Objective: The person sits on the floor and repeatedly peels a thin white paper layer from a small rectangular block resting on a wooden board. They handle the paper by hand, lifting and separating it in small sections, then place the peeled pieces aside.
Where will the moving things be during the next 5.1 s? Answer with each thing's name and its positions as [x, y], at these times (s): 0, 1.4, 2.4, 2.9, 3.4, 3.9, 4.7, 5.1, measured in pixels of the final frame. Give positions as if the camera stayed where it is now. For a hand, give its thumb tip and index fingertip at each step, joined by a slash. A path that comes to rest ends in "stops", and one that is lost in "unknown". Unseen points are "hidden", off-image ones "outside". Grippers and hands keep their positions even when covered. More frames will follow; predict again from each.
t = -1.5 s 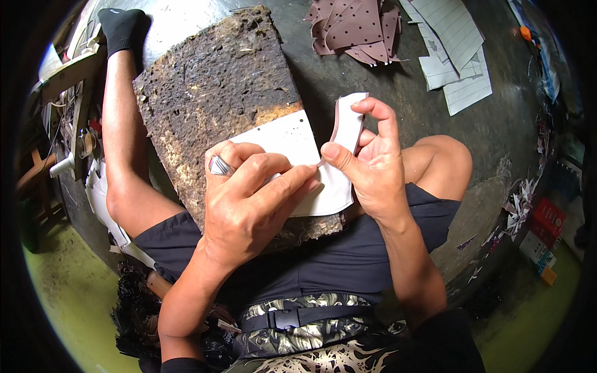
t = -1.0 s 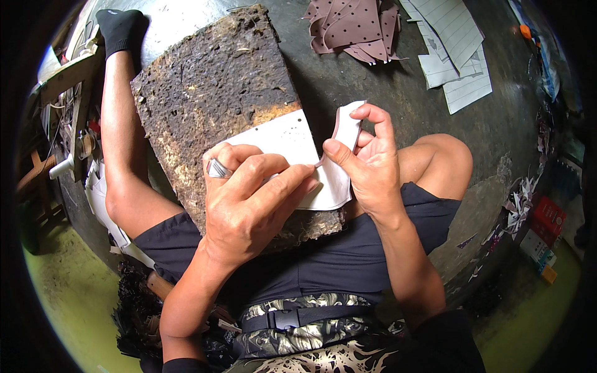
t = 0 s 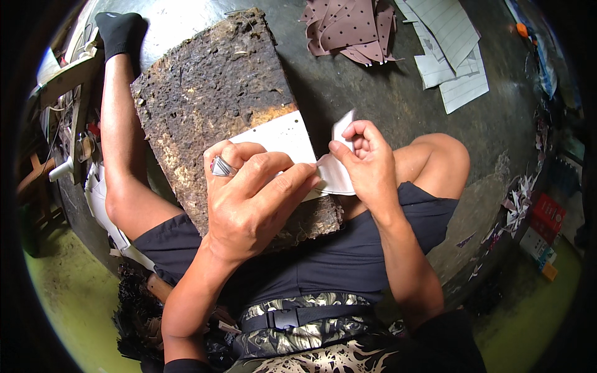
curved white and mauve shoe panel: [334, 170] [329, 175] [373, 54] [372, 22] stops
curved white and mauve shoe panel: hidden hidden hidden hidden [125, 208] [112, 239] [272, 227] [304, 174]
left hand: [306, 185]/[306, 169] [308, 177]/[302, 166] [295, 194]/[295, 179] [120, 238]/[116, 228] [117, 210]/[106, 206] [88, 227]/[85, 213] [242, 232]/[229, 221] [300, 184]/[292, 159]
right hand: [331, 140]/[338, 129] [323, 147]/[322, 151] [403, 47]/[396, 52] [379, 64]/[383, 57] [400, 123]/[393, 114] [389, 121]/[384, 112] [418, 142]/[321, 143] [320, 162]/[318, 154]

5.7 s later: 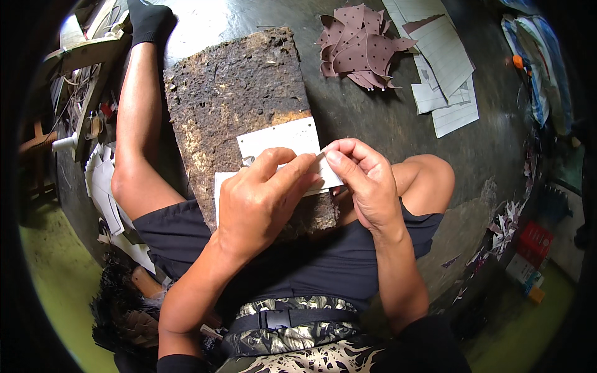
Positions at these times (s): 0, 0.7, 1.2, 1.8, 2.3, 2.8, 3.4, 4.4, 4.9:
curved white and mauve shoe panel: [322, 177] [322, 179] [320, 179] [306, 194] [300, 207] [311, 202] [319, 200] [338, 186] [277, 223]
left hand: [311, 179]/[310, 162] [313, 181]/[312, 161] [308, 181]/[309, 162] [304, 184]/[309, 164] [304, 182]/[309, 164] [301, 181]/[308, 163] [305, 179]/[307, 162] [307, 178]/[317, 157] [269, 221]/[278, 182]
right hand: [327, 154]/[322, 153] [321, 143]/[318, 150] [322, 140]/[317, 153] [323, 136]/[322, 148] [323, 133]/[324, 141] [322, 130]/[326, 137] [324, 129]/[329, 134] [368, 150]/[369, 143] [320, 210]/[298, 173]

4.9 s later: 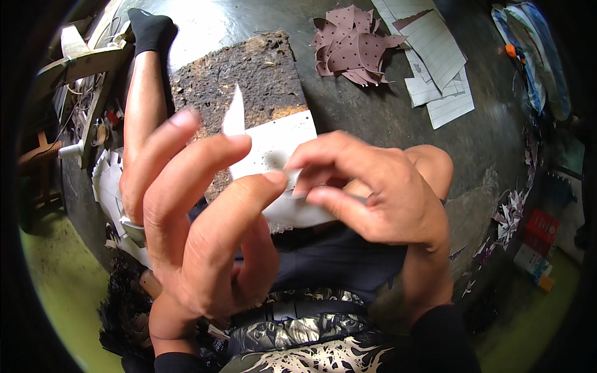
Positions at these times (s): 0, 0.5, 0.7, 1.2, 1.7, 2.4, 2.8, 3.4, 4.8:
curved white and mauve shoe panel: [280, 207] [294, 183] [305, 186] [305, 194] [303, 197] [303, 194] [303, 192] [304, 186] [317, 184]
left hand: [272, 199]/[277, 156] [277, 178]/[274, 154] [307, 169]/[305, 144] [310, 163]/[312, 141] [305, 167]/[310, 147] [306, 167]/[313, 146] [307, 167]/[308, 151] [307, 166]/[307, 152] [303, 172]/[305, 156]
right hand: [319, 193]/[297, 158] [321, 152]/[323, 144] [316, 145]/[317, 134] [317, 148]/[315, 137] [319, 137]/[315, 142] [319, 134]/[316, 143] [322, 132]/[314, 142] [318, 134]/[317, 144] [323, 134]/[323, 142]

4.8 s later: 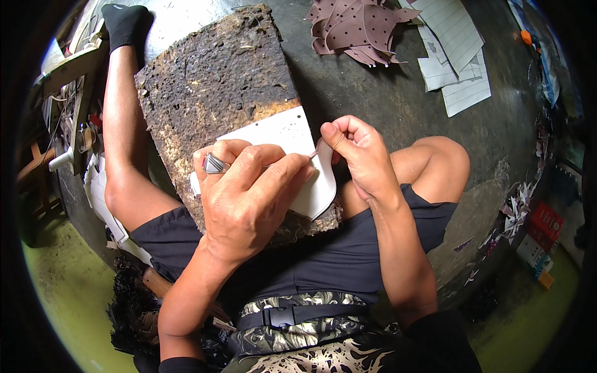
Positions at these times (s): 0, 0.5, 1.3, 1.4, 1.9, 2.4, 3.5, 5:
curved white and mauve shoe panel: [315, 188] [320, 187] [334, 172] [330, 174] [328, 181] [330, 177] [333, 164] [332, 157]
right hand: [323, 125]/[322, 134] [328, 118]/[329, 128] [366, 136]/[418, 111] [374, 135]/[403, 118] [321, 144]/[323, 142] [323, 134]/[322, 140] [317, 132]/[322, 138] [323, 131]/[332, 136]

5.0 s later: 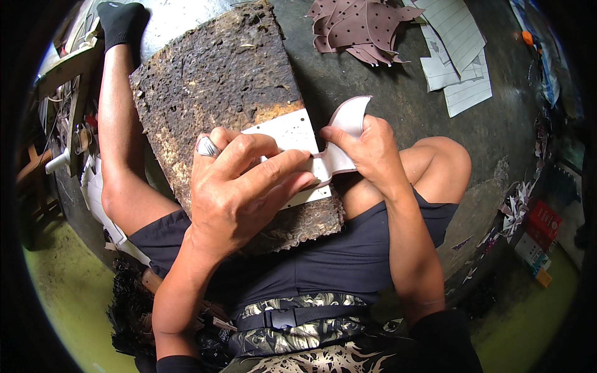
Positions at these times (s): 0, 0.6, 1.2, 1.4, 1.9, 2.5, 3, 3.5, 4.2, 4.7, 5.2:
curved white and mauve shoe panel: [334, 159] [337, 156] [344, 152] [351, 145] [474, 83] [386, 17] stops
curved white and mauve shoe panel: hidden hidden hidden hidden [94, 227] [109, 201] [178, 300] [306, 230] [318, 213] [328, 210] [328, 209]
left hand: [297, 179]/[301, 158] [308, 173]/[302, 154] [316, 172]/[305, 152] [323, 168]/[314, 150] [137, 168]/[125, 152] [100, 190]/[92, 186] [127, 289]/[111, 256] [271, 191]/[257, 146] [304, 179]/[305, 160] [306, 180]/[310, 160] [310, 181]/[314, 160]
right hand: [324, 131]/[333, 136] [328, 131]/[340, 137] [334, 126]/[347, 133] [348, 118]/[359, 127] [483, 61]/[478, 70] [382, 84]/[394, 40] [331, 298]/[288, 158] [297, 171]/[303, 154] [318, 159]/[317, 150] [316, 144]/[320, 151] [327, 136]/[329, 141]

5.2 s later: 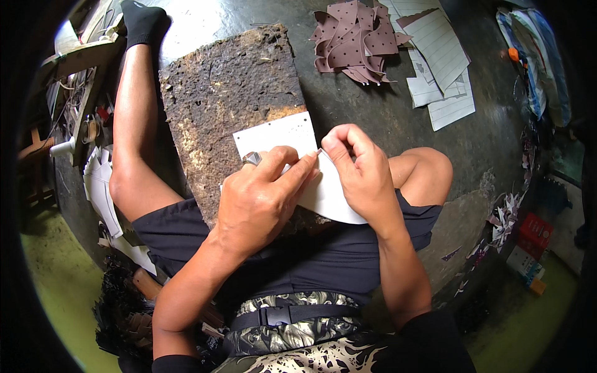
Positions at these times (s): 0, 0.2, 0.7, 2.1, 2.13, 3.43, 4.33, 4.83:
curved white and mauve shoe panel: [325, 193] [319, 192] [323, 187] [324, 171] [324, 171] [333, 161] [282, 207] [216, 188]
left hand: [309, 175]/[313, 156] [308, 175]/[312, 159] [302, 177]/[307, 162] [304, 183]/[307, 168] [304, 183]/[308, 168] [304, 181]/[315, 163] [267, 209]/[264, 186] [305, 178]/[305, 152]
right hand: [324, 138]/[325, 144] [316, 141]/[325, 147] [319, 137]/[325, 142] [323, 123]/[334, 128] [323, 123]/[334, 128] [344, 113]/[351, 116] [328, 170]/[315, 152] [315, 161]/[311, 151]

